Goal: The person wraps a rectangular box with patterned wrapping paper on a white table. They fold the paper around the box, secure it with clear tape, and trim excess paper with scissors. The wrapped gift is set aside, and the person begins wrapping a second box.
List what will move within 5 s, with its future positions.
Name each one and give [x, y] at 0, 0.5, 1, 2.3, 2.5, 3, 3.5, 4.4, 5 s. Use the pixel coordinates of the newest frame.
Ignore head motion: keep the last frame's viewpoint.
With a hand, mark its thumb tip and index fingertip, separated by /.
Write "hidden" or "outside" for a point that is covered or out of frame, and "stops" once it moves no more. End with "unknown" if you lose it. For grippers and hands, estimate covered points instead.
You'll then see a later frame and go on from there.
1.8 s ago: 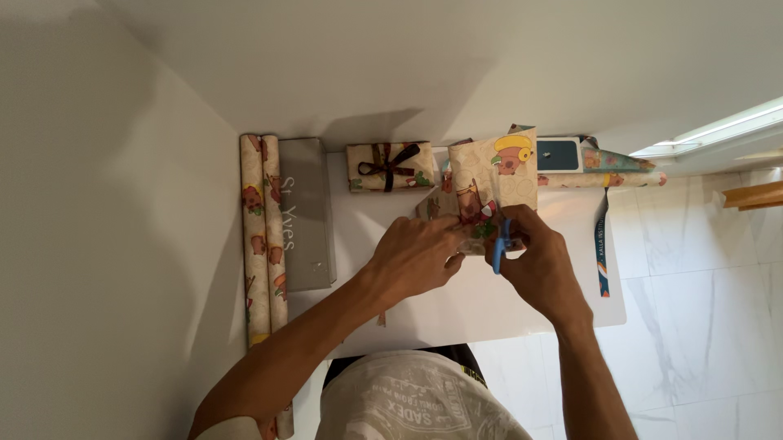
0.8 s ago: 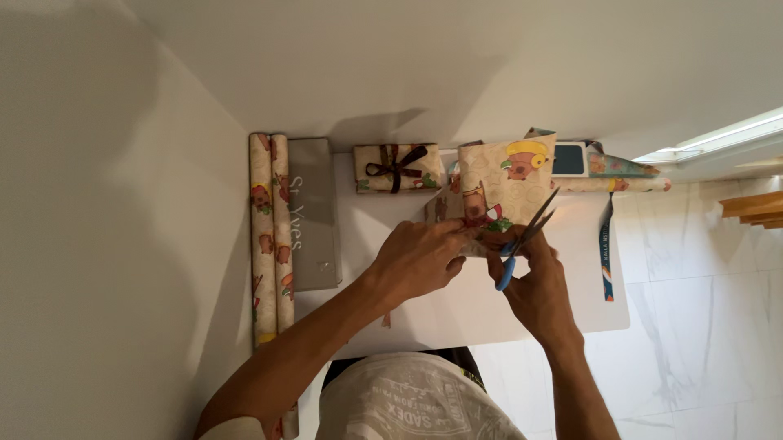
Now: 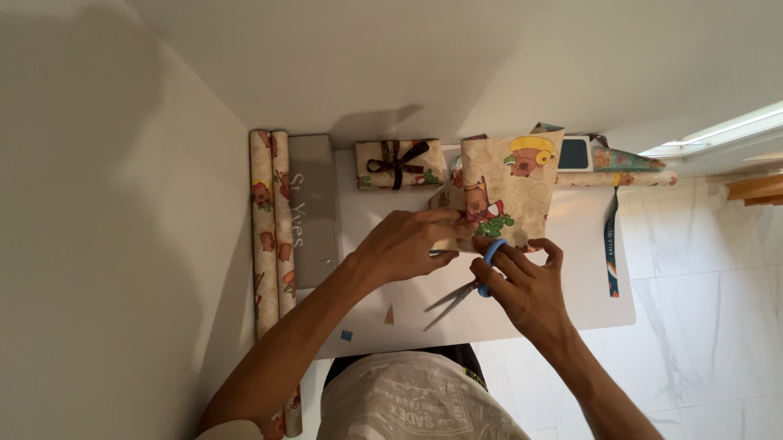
long box partly wrapped in capybara paper: [497, 197] [498, 197] [499, 191] [493, 184] [498, 184] [500, 189] [498, 190] [502, 178] [502, 178]
blue-handled scissors: [472, 285] [469, 285] [489, 277] [506, 300] [498, 300] [493, 294] [495, 288] [497, 297] [463, 283]
roll of clear tape: [443, 248] [437, 248] [443, 247] [450, 255] [451, 256] [452, 259] [450, 256] [444, 267] [406, 272]
left hand: [450, 260]/[468, 231] [447, 255]/[468, 230] [456, 263]/[473, 223] [463, 259]/[472, 233] [465, 260]/[470, 227] [465, 264]/[468, 221] [462, 264]/[465, 221] [460, 275]/[464, 230] [416, 278]/[416, 245]
right hand: [483, 277]/[479, 263] [477, 284]/[473, 267] [482, 256]/[484, 255] [484, 310]/[494, 285] [483, 320]/[492, 301] [480, 313]/[486, 306] [485, 307]/[492, 301] [490, 316]/[495, 303] [467, 306]/[476, 275]

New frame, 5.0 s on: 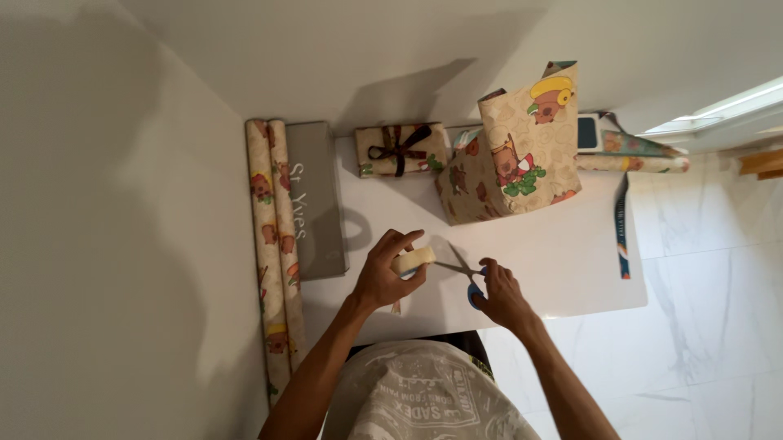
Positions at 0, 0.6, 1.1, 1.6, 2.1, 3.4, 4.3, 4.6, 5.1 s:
long box partly wrapped in capybara paper: [511, 159] [511, 159] [511, 159] [507, 163] [509, 162] [472, 163] stops
blue-handled scissors: [469, 273] [450, 271] [447, 262] stops
roll of clear tape: [414, 260] [417, 262] [442, 259] [439, 253] [430, 252] [371, 283] [353, 260] [348, 265] [325, 278]
left hand: [423, 267]/[424, 233] [430, 268]/[430, 239] [456, 257]/[454, 211] [455, 257]/[451, 210] [444, 257]/[437, 212] [362, 287]/[357, 276] [344, 269]/[326, 247] [340, 273]/[320, 251] [416, 213]/[406, 180]
right hand: [473, 296]/[481, 265] [457, 289]/[461, 266] [488, 220]/[545, 177] [489, 204]/[533, 168] [494, 198]/[530, 161] [366, 260]/[365, 258] [348, 238]/[354, 232] [377, 243]/[376, 228] [469, 218]/[533, 198]

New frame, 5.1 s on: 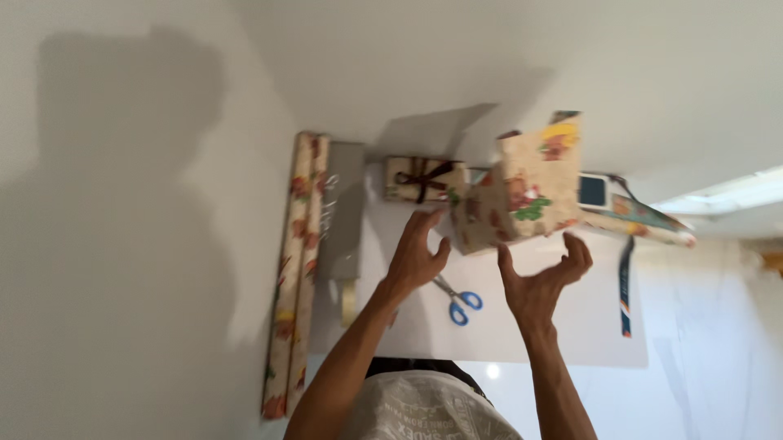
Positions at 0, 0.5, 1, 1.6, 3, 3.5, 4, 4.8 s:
long box partly wrapped in capybara paper: [515, 196] [549, 210] [590, 259] [583, 289] [585, 290] [559, 283] [547, 280] [559, 273]
left hand: [448, 240]/[443, 208] [508, 230]/[503, 177] [567, 256]/[519, 177] [573, 269]/[520, 225] [548, 260]/[509, 231] [519, 252]/[487, 238] [515, 260]/[487, 243] [525, 254]/[506, 233]
right hand: [500, 250]/[565, 235] [526, 241]/[590, 210] [586, 242]/[582, 196] [585, 232]/[578, 209] [566, 214]/[550, 196] [547, 253]/[538, 230] [530, 254]/[530, 231] [543, 247]/[539, 219]

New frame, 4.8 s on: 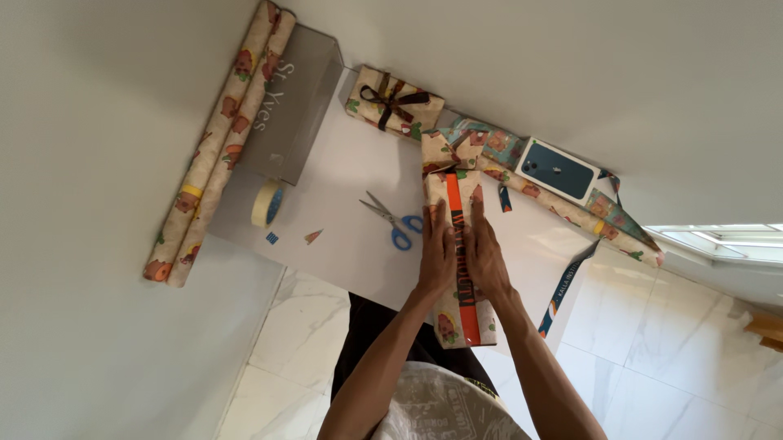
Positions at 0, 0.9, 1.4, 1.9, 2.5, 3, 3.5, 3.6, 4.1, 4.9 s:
long box partly wrapped in capybara paper: [459, 253] [461, 252] [455, 241] [453, 250] [459, 213] stops
iPhone box: [557, 170] [557, 170] [557, 170] [557, 170] [557, 170] [575, 213] [569, 229] [571, 231] [571, 246] [516, 260]
loosely rolled wrapping paper sheet with teal reverse: [551, 199] [551, 199] [551, 199] [551, 199] [551, 199] [573, 235] [581, 254] [580, 256] [597, 272] [434, 326]
left hand: [449, 230]/[440, 203] [452, 248]/[436, 223] [451, 244]/[431, 218] [447, 246]/[420, 214] [503, 267]/[500, 234] [503, 237]/[487, 220] [502, 238]/[497, 226] [502, 238]/[500, 222] [503, 241]/[506, 216] [390, 244]/[372, 220]
right hand: [469, 228]/[480, 199] [477, 259]/[483, 240] [465, 246]/[482, 219] [487, 243]/[502, 223] [545, 257]/[564, 238] [531, 256]/[552, 210] [522, 267]/[553, 224] [521, 265]/[554, 223] [532, 253]/[565, 221] [501, 245]/[518, 222]

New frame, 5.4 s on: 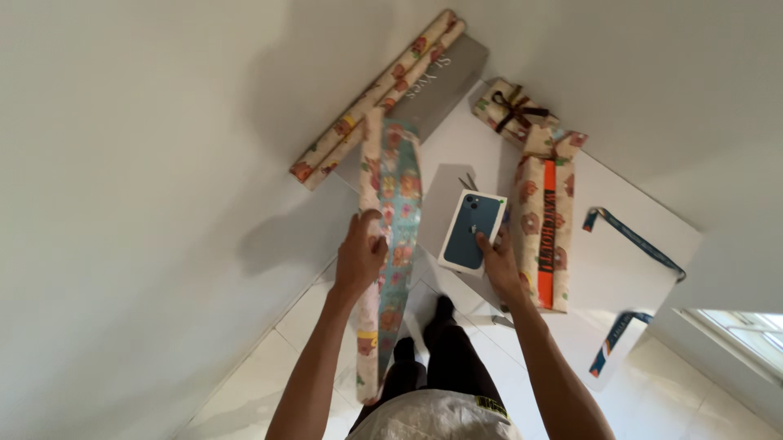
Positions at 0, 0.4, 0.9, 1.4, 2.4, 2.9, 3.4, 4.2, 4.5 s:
iPhone box: [472, 232] [438, 207] [440, 200] [432, 199] stops
loosely rolled wrapping paper sheet with teal reverse: [387, 251] [355, 202] [349, 160] [383, 174] [579, 412] [623, 401] [601, 344] [599, 292] [596, 293]
left hand: [384, 238]/[379, 214] [380, 230]/[374, 206] [378, 220]/[371, 181] [391, 247]/[391, 204] [518, 301]/[538, 298] [533, 289]/[523, 279] [519, 273]/[504, 249] [519, 256]/[521, 232] [528, 264]/[522, 224]
right hand: [480, 236]/[489, 228] [442, 208]/[456, 195] [437, 204]/[446, 196] [443, 215]/[450, 198] [565, 332]/[553, 330] [586, 303]/[583, 300] [577, 270]/[572, 269] [581, 248]/[580, 255] [577, 249]/[586, 261]

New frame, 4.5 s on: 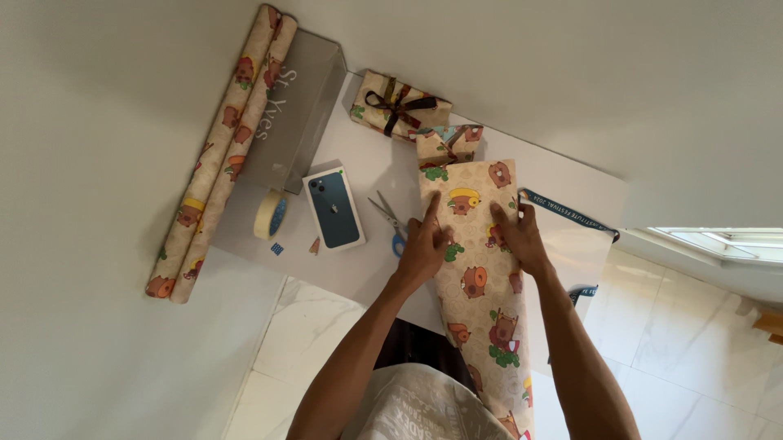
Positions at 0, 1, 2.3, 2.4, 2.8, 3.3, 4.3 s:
loosely rolled wrapping paper sheet with teal reverse: [482, 279] [482, 298] [483, 281] [483, 282] [486, 284] [481, 287] [473, 283]
left hand: [450, 233]/[434, 193] [459, 280]/[440, 238] [466, 242]/[432, 209] [465, 241]/[433, 203] [463, 247]/[456, 211] [467, 251]/[461, 215] [452, 257]/[463, 227]
right hand: [496, 204]/[513, 209] [493, 244]/[510, 232] [499, 222]/[496, 228] [499, 222]/[494, 228] [492, 225]/[499, 224] [495, 234]/[500, 228] [479, 285]/[531, 257]

